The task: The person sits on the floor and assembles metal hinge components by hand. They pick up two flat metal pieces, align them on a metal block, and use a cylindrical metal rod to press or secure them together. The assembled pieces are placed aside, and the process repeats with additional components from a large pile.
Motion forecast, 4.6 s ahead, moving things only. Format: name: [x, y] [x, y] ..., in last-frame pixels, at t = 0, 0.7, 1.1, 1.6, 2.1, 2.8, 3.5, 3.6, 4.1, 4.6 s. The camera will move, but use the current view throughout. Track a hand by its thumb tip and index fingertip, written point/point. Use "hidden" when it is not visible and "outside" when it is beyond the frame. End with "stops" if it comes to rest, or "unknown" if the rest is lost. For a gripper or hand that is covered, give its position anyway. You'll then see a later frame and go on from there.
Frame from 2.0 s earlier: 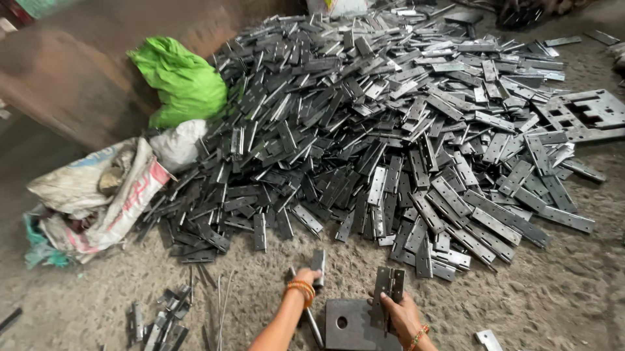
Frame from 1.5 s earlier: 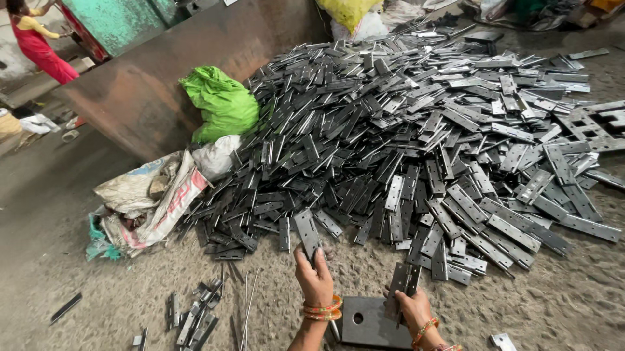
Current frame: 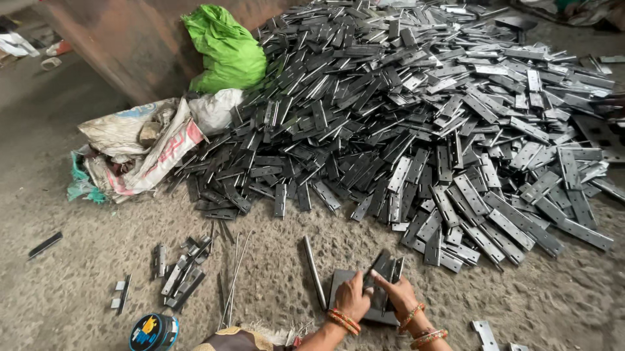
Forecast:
metal hinge piece: [326, 195] [326, 195] [326, 195] [326, 195] [326, 195] [324, 196] [323, 243] [325, 250] [326, 237] [355, 279]
left hand: [368, 292]/[361, 283] [370, 284]/[373, 281] [363, 280]/[364, 279] [351, 279]/[353, 281] [346, 260]/[344, 259] [338, 211]/[320, 201] [321, 248]/[321, 251] [325, 251]/[325, 256] [332, 252]/[322, 245] [352, 302]/[346, 296]
right hand: [376, 277]/[381, 281] [374, 282]/[385, 278] [375, 284]/[381, 281] [376, 286]/[377, 282] [392, 273]/[394, 272] [395, 272]/[390, 269] [392, 279]/[392, 268] [392, 279]/[391, 270] [394, 281]/[393, 272] [386, 282]/[389, 279]

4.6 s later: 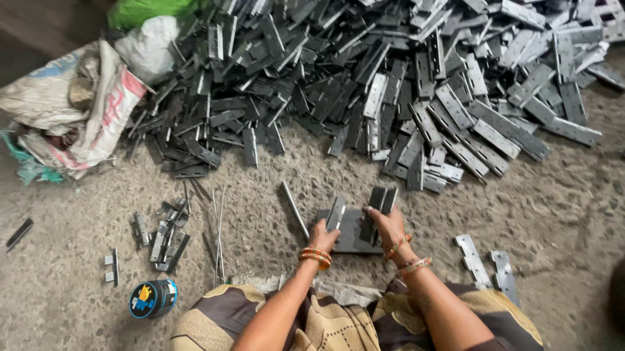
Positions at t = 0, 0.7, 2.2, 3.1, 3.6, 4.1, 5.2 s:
stack of metal hinges: [378, 213] [378, 204] [360, 210] [380, 217] [377, 215] [383, 206] [404, 251]
metal hinge piece: [336, 214] [351, 216] [335, 207] hidden hidden hidden hidden
metal hinge piece: [275, 138] [275, 138] [275, 138] [275, 138] [274, 140] [310, 183] [332, 197]
left hand: [339, 231]/[333, 226] [355, 219]/[348, 211] [330, 211]/[338, 213] [286, 163]/[276, 162] [286, 152]/[273, 152] [311, 177]/[312, 186] [332, 210]/[327, 209]
right hand: [369, 209]/[372, 204] [359, 203]/[368, 201] [357, 209]/[361, 204] [376, 212]/[377, 208] [372, 212]/[369, 205] [379, 202]/[379, 198] [403, 244]/[405, 239]

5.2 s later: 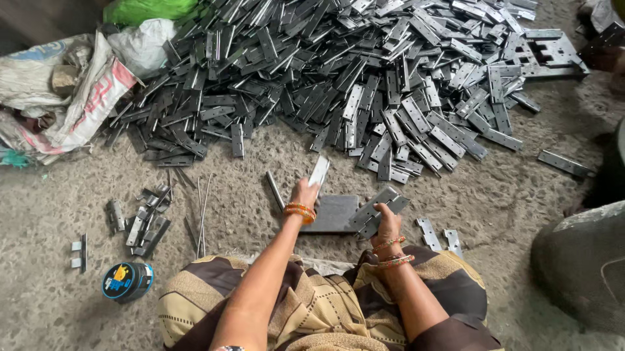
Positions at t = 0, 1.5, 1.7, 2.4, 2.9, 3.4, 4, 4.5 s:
stack of metal hinges: [377, 212] [365, 250] [373, 246] [365, 238] [353, 245] [352, 232] [361, 210] [349, 210]
left hand: [317, 185]/[312, 187] [348, 256]/[336, 247] [354, 259]/[346, 248] [339, 247]/[337, 241] [334, 236]/[334, 231] [325, 222]/[323, 222] [322, 215]/[323, 208] [286, 208]/[286, 208]
right hand: [377, 205]/[377, 203] [354, 228]/[354, 227] [344, 222]/[345, 220] [356, 232]/[358, 227] [354, 244]/[358, 240] [366, 225]/[358, 223] [353, 208]/[357, 207] [340, 219]/[343, 206]

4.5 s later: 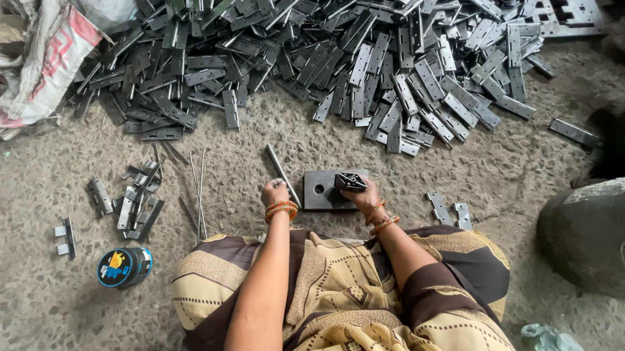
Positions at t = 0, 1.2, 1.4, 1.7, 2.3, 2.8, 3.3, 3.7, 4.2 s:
cylindrical metal rod: [283, 175] [281, 145] [197, 110] [184, 206] [321, 136] [339, 164] [224, 82] [353, 179] [237, 84]
left hand: [284, 183]/[283, 182] [286, 162]/[296, 172] [265, 154]/[272, 137] [238, 215]/[231, 168] [325, 168]/[323, 176] [348, 187]/[342, 184] [311, 150]/[299, 133] [352, 199]/[340, 200] [312, 154]/[306, 132]

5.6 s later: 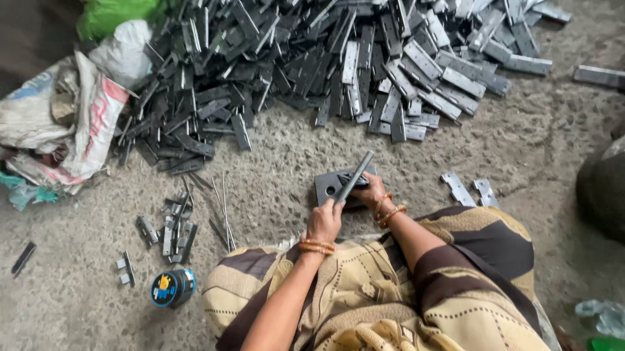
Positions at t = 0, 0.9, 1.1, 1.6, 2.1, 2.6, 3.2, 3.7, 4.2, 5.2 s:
stack of metal hinges: [353, 181] [350, 186] [349, 180] [353, 181] [360, 186] [375, 198] [449, 188] hidden hidden hidden
cylindrical metal rod: [352, 181] [330, 180] [286, 140] [332, 177] [291, 192] [293, 191] [295, 184] stops
left hand: [342, 202]/[336, 210] [324, 197]/[320, 205] [298, 182]/[305, 185] [325, 202]/[319, 211] [292, 203]/[296, 211] [304, 197]/[304, 198] [319, 199]/[320, 199] [322, 198]/[327, 197] [319, 201]/[324, 200] [381, 132]/[373, 128]
right hand: [348, 192]/[349, 178] [345, 193]/[346, 180] [344, 190]/[345, 179] [348, 192]/[349, 180] [353, 197]/[356, 186] [368, 188]/[372, 189] [461, 185]/[459, 196] unknown

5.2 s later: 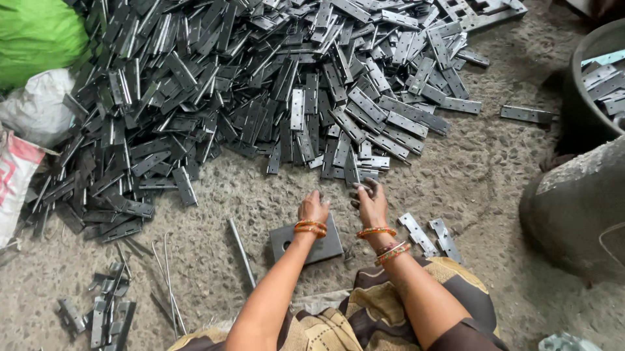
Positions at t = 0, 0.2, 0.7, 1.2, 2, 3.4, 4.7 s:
metal hinge piece: hidden [323, 162] [325, 172] [294, 211] [297, 232] hidden [202, 221]
left hand: [328, 201]/[319, 196] [340, 178]/[328, 166] [319, 192]/[309, 178] [283, 212]/[284, 213] [299, 250]/[291, 245] [316, 217]/[320, 213] [237, 231]/[220, 225]
right hand: [361, 189]/[365, 180] [359, 188]/[363, 178] [352, 191]/[357, 181] [330, 215]/[333, 206] [322, 224]/[326, 216] [328, 202]/[333, 186] [325, 215]/[327, 204]

